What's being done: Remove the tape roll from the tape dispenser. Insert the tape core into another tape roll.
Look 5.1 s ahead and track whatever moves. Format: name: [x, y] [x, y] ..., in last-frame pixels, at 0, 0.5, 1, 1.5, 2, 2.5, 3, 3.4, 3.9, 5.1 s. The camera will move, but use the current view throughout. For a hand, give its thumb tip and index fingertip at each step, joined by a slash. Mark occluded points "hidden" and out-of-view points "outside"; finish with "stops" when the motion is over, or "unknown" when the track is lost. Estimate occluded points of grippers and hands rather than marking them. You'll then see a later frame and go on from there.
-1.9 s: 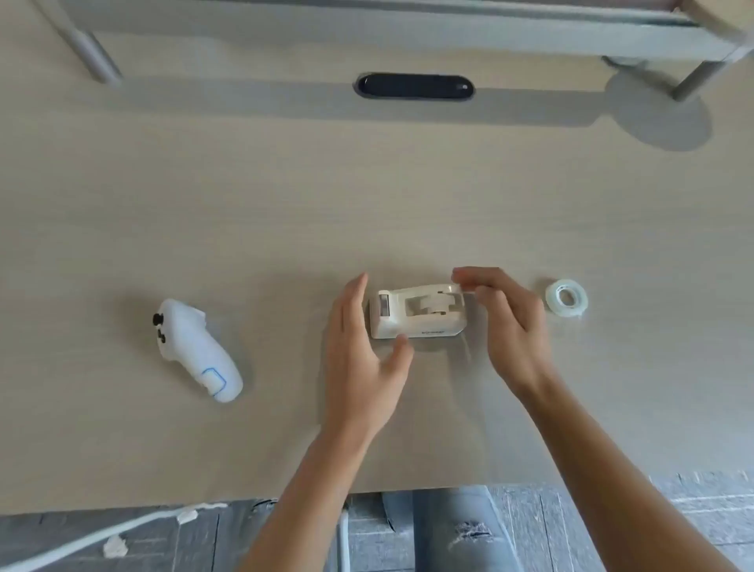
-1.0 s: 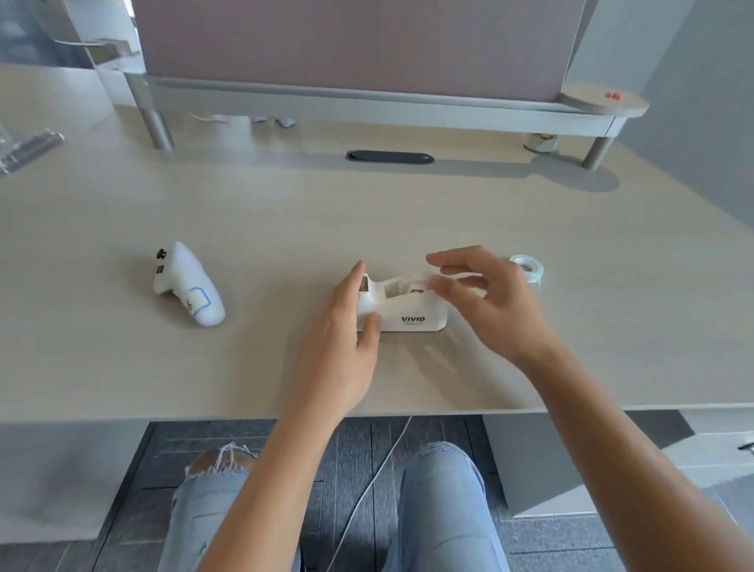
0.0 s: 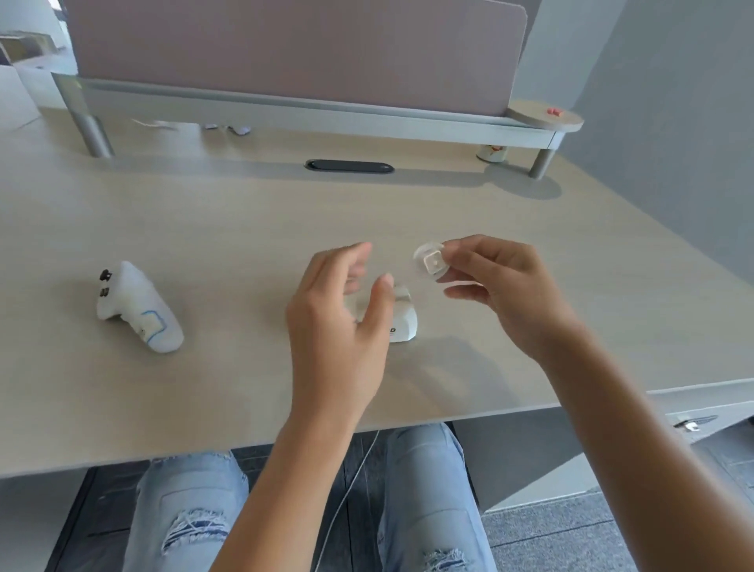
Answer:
thin white tape roll: [430, 261] [480, 275] [494, 302] [484, 308] [481, 315] [493, 336] [501, 343] stops
small square plastic tape core: [434, 262] [472, 279] [482, 299] [476, 303] [514, 314] [515, 329] [528, 310] [524, 306] [534, 290] [489, 284]
full clear tape roll: [488, 273] [488, 273] [488, 273] [488, 273] [488, 273] [488, 273] [488, 273] [494, 275] [497, 271] [524, 284]
left hand: [377, 276]/[365, 250] [486, 270]/[495, 267] [503, 312]/[503, 315] [492, 309]/[506, 314] [473, 312]/[490, 320] [481, 319]/[490, 323] [498, 274]/[493, 269] [487, 272]/[477, 269] [505, 270]/[498, 259] [518, 285]/[525, 268]
right hand: [448, 254]/[439, 260] [519, 265]/[513, 263] [523, 319]/[526, 304] [507, 319]/[512, 298] [540, 321]/[544, 320] [541, 334]/[547, 336] [553, 317]/[546, 309] [553, 305]/[545, 294] [567, 292]/[559, 279] [535, 289]/[546, 269]

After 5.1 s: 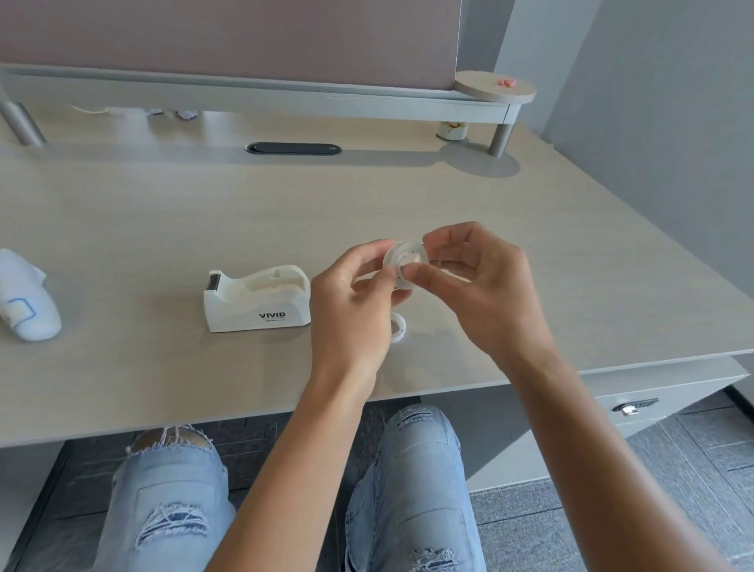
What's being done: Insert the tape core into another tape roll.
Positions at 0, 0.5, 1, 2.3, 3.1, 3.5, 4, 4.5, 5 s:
small square plastic tape core: [409, 267] [405, 277] [413, 266] [400, 272] [407, 283] [408, 282] [409, 279] [401, 283] [398, 282]
full clear tape roll: [405, 264] [404, 275] [409, 265] [395, 270] [405, 282] [407, 281] [408, 279] [399, 283] [399, 282]
left hand: [394, 265]/[400, 247] [392, 273]/[398, 254] [405, 268]/[402, 250] [390, 273]/[386, 259] [401, 284]/[398, 268] [399, 285]/[392, 267] [400, 282]/[394, 263] [395, 284]/[390, 264] [386, 288]/[388, 273]
right hand: [409, 269]/[426, 247] [408, 280]/[416, 257] [430, 263]/[434, 254] [413, 272]/[413, 256] [416, 278]/[413, 273] [424, 288]/[417, 271] [419, 284]/[417, 270] [408, 287]/[410, 273] [406, 286]/[405, 277]

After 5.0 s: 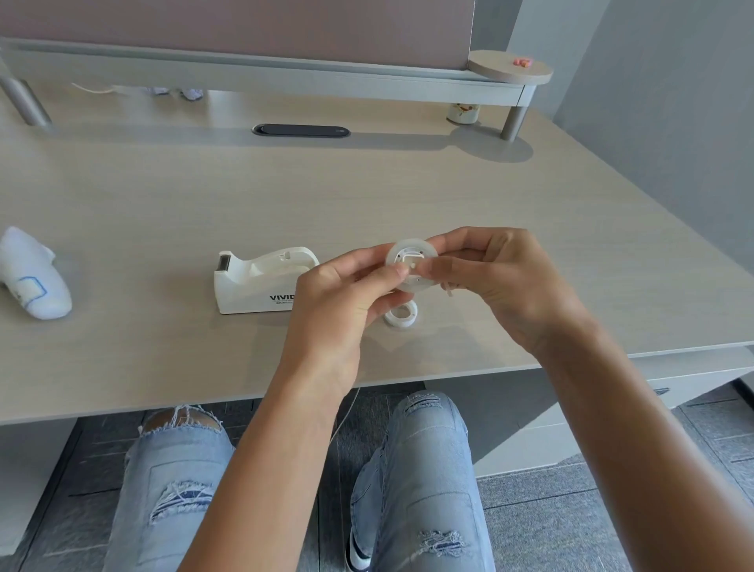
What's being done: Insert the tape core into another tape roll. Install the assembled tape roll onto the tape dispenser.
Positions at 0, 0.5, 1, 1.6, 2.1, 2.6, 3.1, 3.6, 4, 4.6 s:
small square plastic tape core: [412, 264] [413, 269] [412, 267] [329, 268] [291, 259] [303, 233] [290, 252] [284, 263] [276, 263] [282, 265]
full clear tape roll: [412, 264] [413, 269] [412, 267] [329, 275] [288, 256] [305, 229] [291, 246] [283, 254] [275, 254] [277, 258]
left hand: [400, 270]/[401, 255] [400, 274]/[406, 263] [397, 270]/[406, 258] [304, 260]/[317, 258] [247, 268]/[290, 275] [226, 265]/[240, 261] [261, 274]/[238, 234] stops
right hand: [420, 268]/[419, 259] [429, 272]/[420, 267] [425, 268]/[421, 265] [359, 254]/[337, 251] [310, 233]/[308, 257] [313, 229]/[317, 227] [295, 247]/[299, 242] [293, 259]/[294, 249] [285, 260]/[282, 248] [292, 252]/[287, 242]

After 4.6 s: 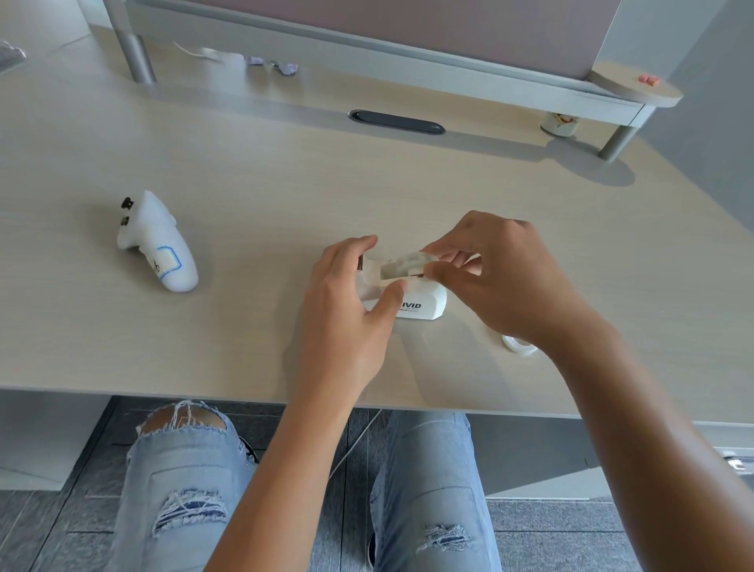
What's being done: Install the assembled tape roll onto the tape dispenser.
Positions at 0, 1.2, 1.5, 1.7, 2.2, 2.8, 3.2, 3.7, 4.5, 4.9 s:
left hand: [398, 279]/[373, 237] [397, 278]/[371, 237] [398, 276]/[372, 234] [396, 277]/[368, 235] [396, 276]/[369, 236] [396, 277]/[371, 235] [398, 279]/[371, 237] [400, 278]/[373, 234] [369, 241]/[373, 265] [391, 240]/[389, 259]
right hand: [431, 261]/[424, 248] [422, 255]/[413, 257] [417, 255]/[409, 256] [416, 253]/[413, 253] [423, 254]/[415, 254] [416, 252]/[408, 245] [419, 253]/[410, 251] [421, 264]/[414, 254] [423, 260]/[410, 249] [422, 260]/[414, 247]

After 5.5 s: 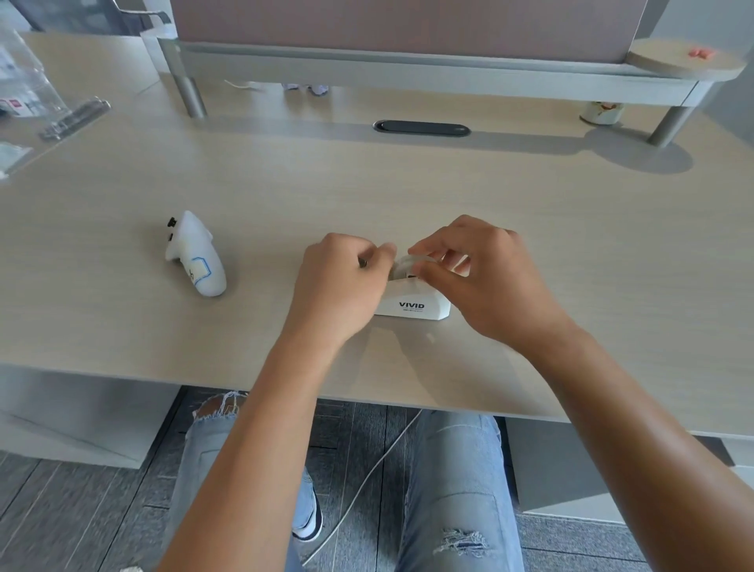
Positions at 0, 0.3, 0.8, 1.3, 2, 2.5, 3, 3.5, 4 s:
left hand: [387, 238]/[377, 277] [388, 248]/[390, 271] [387, 254]/[398, 262] [368, 232]/[379, 242] [326, 248]/[340, 253] [304, 251]/[315, 253] [298, 271]/[313, 271] [326, 281]/[337, 278] [300, 293]/[315, 242]
right hand: [421, 262]/[413, 250] [424, 261]/[415, 251] [422, 261]/[414, 251] [405, 262]/[405, 252] [402, 262]/[402, 255] [403, 261]/[397, 253] stops

